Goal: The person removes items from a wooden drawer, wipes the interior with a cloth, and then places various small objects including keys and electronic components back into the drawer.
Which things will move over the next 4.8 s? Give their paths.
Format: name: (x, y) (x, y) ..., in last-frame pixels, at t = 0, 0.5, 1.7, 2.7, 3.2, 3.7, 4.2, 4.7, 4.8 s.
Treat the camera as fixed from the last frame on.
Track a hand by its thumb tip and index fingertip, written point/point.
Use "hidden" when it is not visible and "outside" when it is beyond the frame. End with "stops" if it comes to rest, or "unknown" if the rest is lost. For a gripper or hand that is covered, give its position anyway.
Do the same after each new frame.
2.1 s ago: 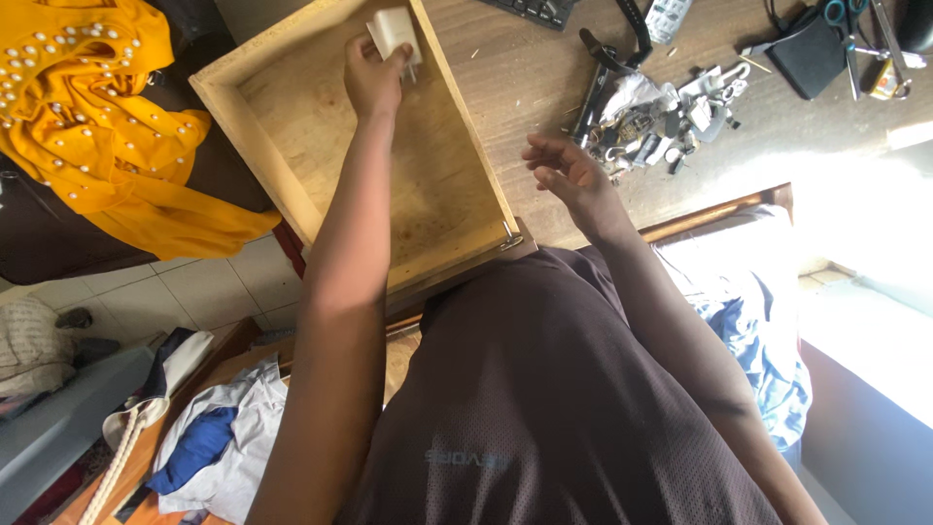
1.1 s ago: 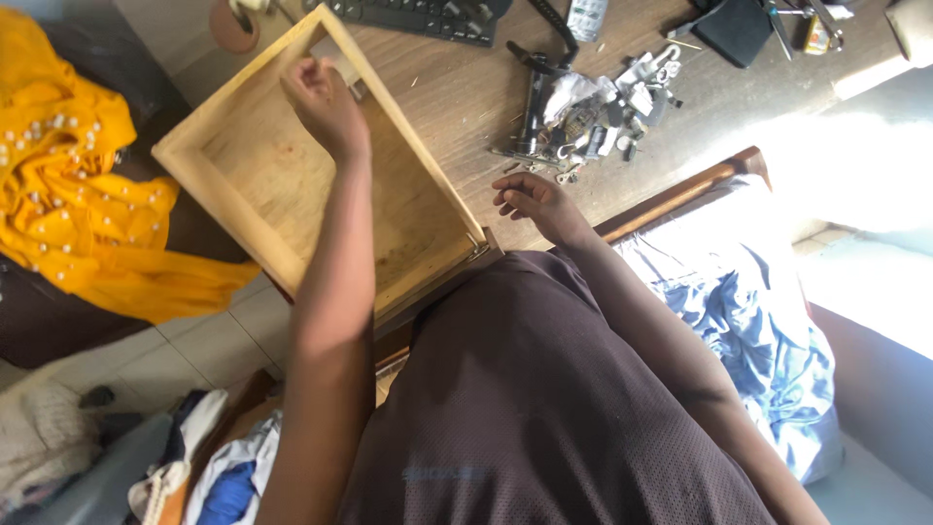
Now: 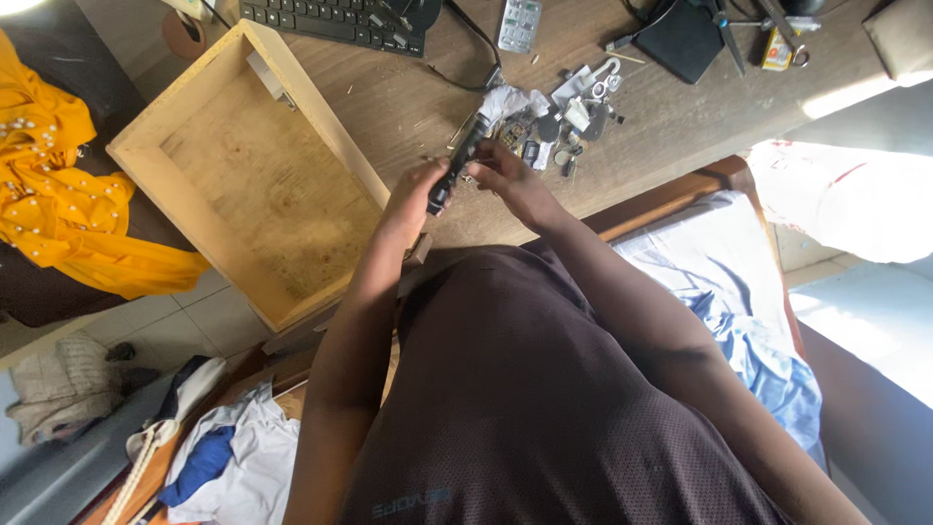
black flashlight: (458, 163) (457, 157) (430, 211) (348, 195) (356, 142) (336, 140) (321, 136) stops
thin metal screwdriver: (443, 168) (443, 168) (443, 168) (443, 168) (443, 168) (443, 168) (449, 163) (411, 193) (396, 188)
left hand: (441, 161)/(458, 169) (375, 130)/(441, 113) (405, 216)/(425, 196) (357, 194)/(372, 193) (356, 137)/(355, 144) (341, 141)/(316, 134) (405, 173)/(405, 161) (407, 184)/(415, 173) (396, 179)/(404, 173)
right hand: (473, 169)/(474, 157) (458, 177)/(467, 140) (406, 227)/(409, 210) (374, 256)/(349, 226) (382, 251)/(370, 234) (415, 221)/(410, 213) (472, 167)/(475, 155) (424, 204)/(424, 215) (420, 209)/(419, 220)

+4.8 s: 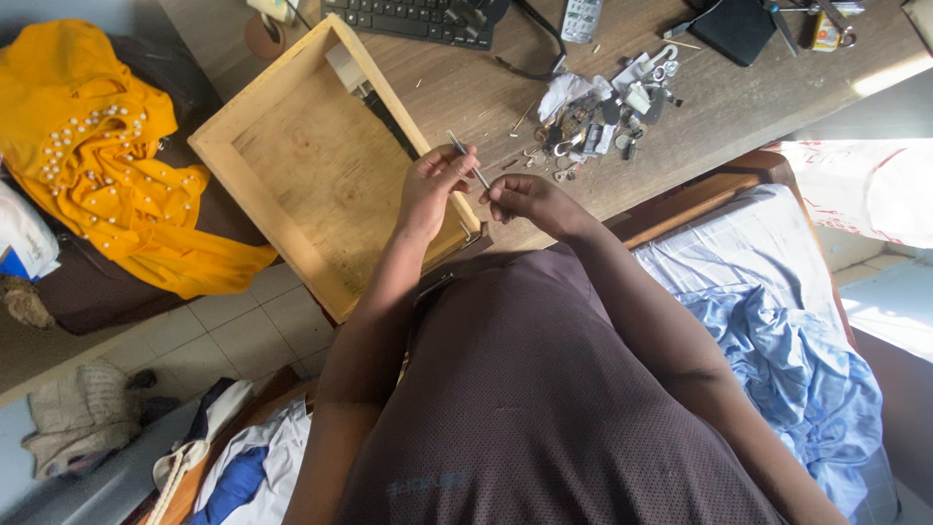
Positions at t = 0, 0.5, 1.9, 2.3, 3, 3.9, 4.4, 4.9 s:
thin metal screwdriver: (474, 169) (413, 200) (305, 88) (290, 88) stops
white cloth strip: (567, 93) (567, 93) (567, 93) (544, 97) (565, 97) (543, 26) outside outside
left hand: (469, 163)/(475, 158) (405, 177)/(395, 168) (289, 89)/(302, 92) (321, 75)/(305, 70) (542, 116)/(545, 85) outside outside outside
right hand: (495, 191)/(490, 205) (477, 215)/(482, 228) (506, 186)/(510, 205) (545, 121)/(528, 98) (579, 92)/(576, 86) (590, 97)/(587, 91) (619, 79)/(604, 79) (655, 53)/(650, 54)

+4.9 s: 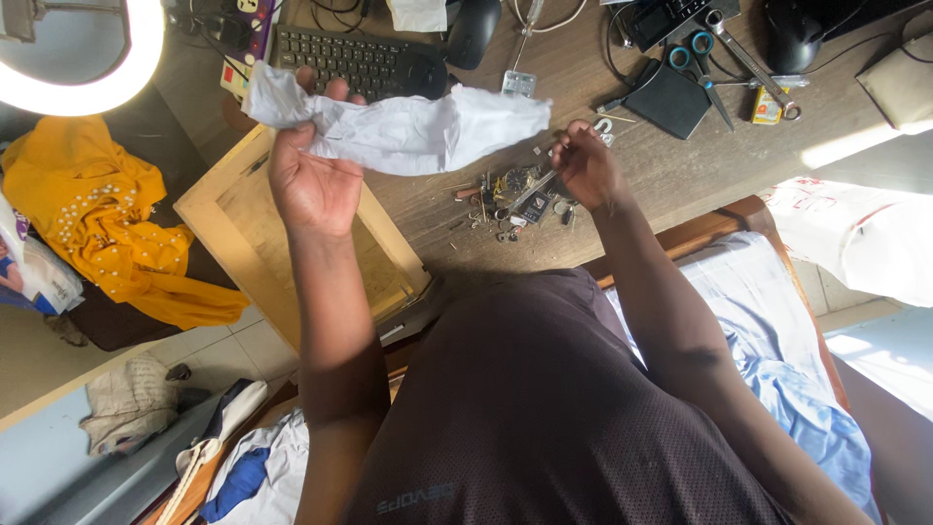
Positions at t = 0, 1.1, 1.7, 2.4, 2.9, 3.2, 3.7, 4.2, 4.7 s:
white cloth strip: (401, 128) (443, 150) (373, 135) (351, 160) (371, 169) (408, 144) (440, 141) (456, 159) (455, 156)
left hand: (310, 126)/(303, 72) (399, 121)/(397, 112) (131, 116)/(150, 92) (92, 188)/(101, 161) (177, 189)/(173, 154) (253, 148)/(247, 132) (438, 166)/(430, 146) (448, 184)/(441, 173) (466, 198)/(434, 167)
right hand: (572, 131)/(568, 131) (501, 184)/(492, 170) (555, 183)/(540, 163) (599, 138)/(587, 136) (616, 115)/(601, 118) (590, 112)/(595, 115) (454, 153)/(454, 144) (463, 146)/(466, 137) (482, 166)/(465, 151)

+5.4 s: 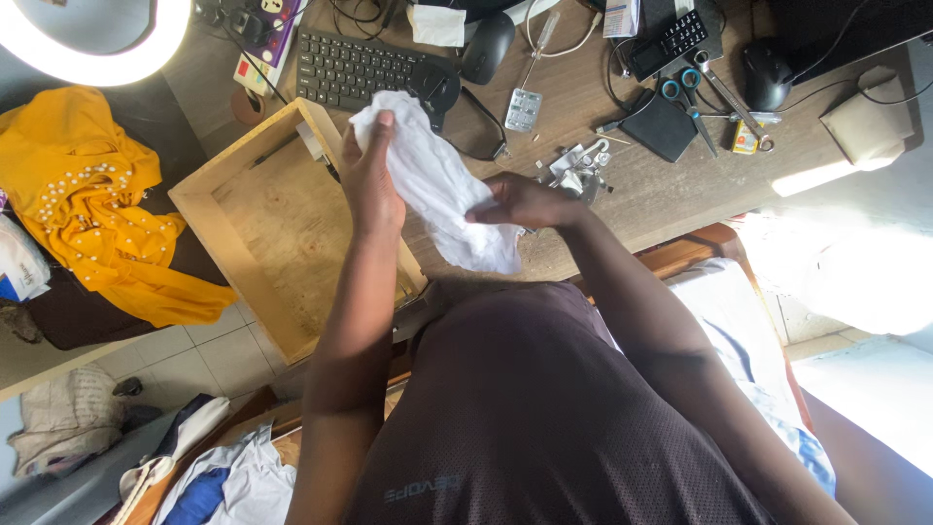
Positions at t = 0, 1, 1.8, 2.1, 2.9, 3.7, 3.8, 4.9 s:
white cloth strip: (434, 182) (286, 251) (201, 335) (268, 344) (404, 286) (415, 259) (426, 261) (428, 262)
left hand: (392, 119)/(392, 111) (204, 176)/(225, 141) (185, 263)/(196, 245) (281, 261)/(286, 236) (350, 266)/(422, 238) (423, 232)/(436, 221) (430, 237)/(441, 225) (409, 254)/(418, 222)
right hand: (465, 224)/(469, 213) (459, 235)/(452, 214) (450, 265)/(448, 260) (396, 311)/(414, 188) (432, 274)/(424, 260) (451, 249)/(481, 189) (446, 257)/(456, 224) (456, 253)/(456, 245)

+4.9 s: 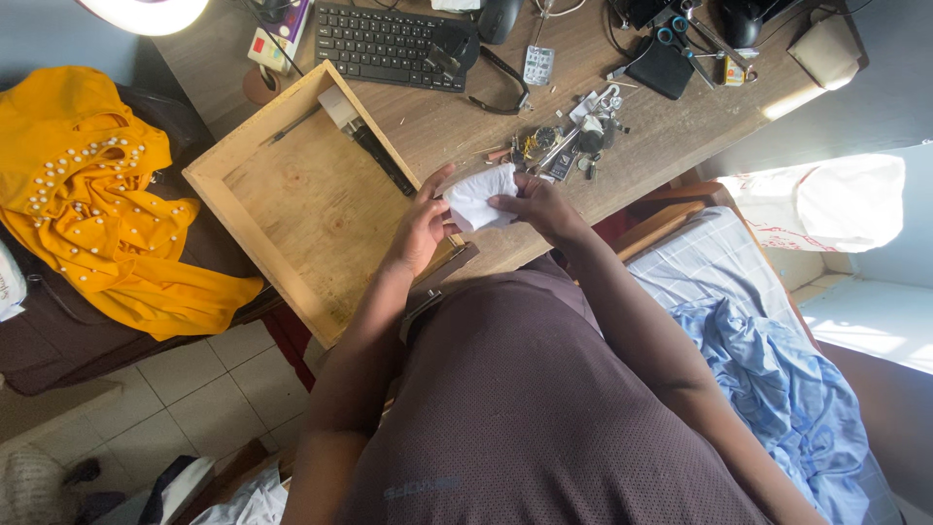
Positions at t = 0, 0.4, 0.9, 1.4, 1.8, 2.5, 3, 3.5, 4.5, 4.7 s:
white cloth strip: (481, 197) (492, 209) (494, 210) (466, 222) (439, 211) (322, 156) (307, 143) (248, 170) stops
metal wristwatch: (542, 139) (542, 139) (542, 139) (542, 139) (542, 139) (542, 139) (542, 139) (536, 135) (537, 141) (508, 167)
left hand: (449, 205)/(454, 173) (476, 219)/(486, 202) (467, 238)/(475, 202) (459, 239)/(460, 242) (416, 224)/(425, 223) (307, 156)/(299, 169) (304, 141)/(290, 131) (460, 169)/(463, 158) (516, 159)/(520, 143) (514, 182)/(517, 170)
right hand: (494, 203)/(490, 199) (506, 186)/(493, 188) (496, 185)/(492, 182) (460, 221)/(457, 211) (439, 202)/(442, 201) (490, 194)/(484, 191) (520, 185)/(522, 180) (544, 143)/(536, 121) (553, 133)/(538, 121) (518, 166)/(518, 152)

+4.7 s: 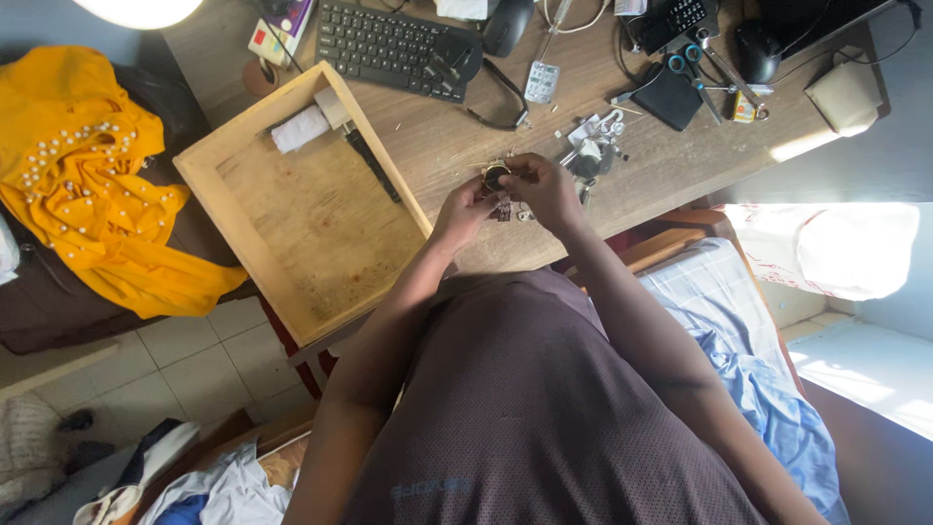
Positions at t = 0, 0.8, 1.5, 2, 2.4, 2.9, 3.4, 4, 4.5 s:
metal wristwatch: (496, 179) (372, 236) (264, 173) (276, 169) stops
small cylindrical parts and bits: (488, 167) (488, 167) (488, 167) (488, 167) (434, 184) (437, 213) (460, 199) (412, 224) hidden
yellow rubber band: (520, 162) (520, 162) (520, 162) (520, 162) (520, 162) (520, 162) hidden hidden (467, 180)
left hand: (502, 194)/(508, 181) (376, 234)/(388, 223) (271, 177)/(259, 149) (384, 182)/(384, 174) (435, 188)/(434, 180) (436, 198)/(438, 201) (473, 203)/(462, 196) (413, 203)/(423, 209) (400, 208)/(410, 208)
right hand: (506, 180)/(508, 164) (393, 259)/(384, 240) (415, 267)/(413, 257) (428, 255)/(427, 246) (456, 243)/(452, 234) (510, 211)/(505, 205) (509, 214)/(504, 210) (457, 173)/(460, 167) (473, 177)/(468, 172)

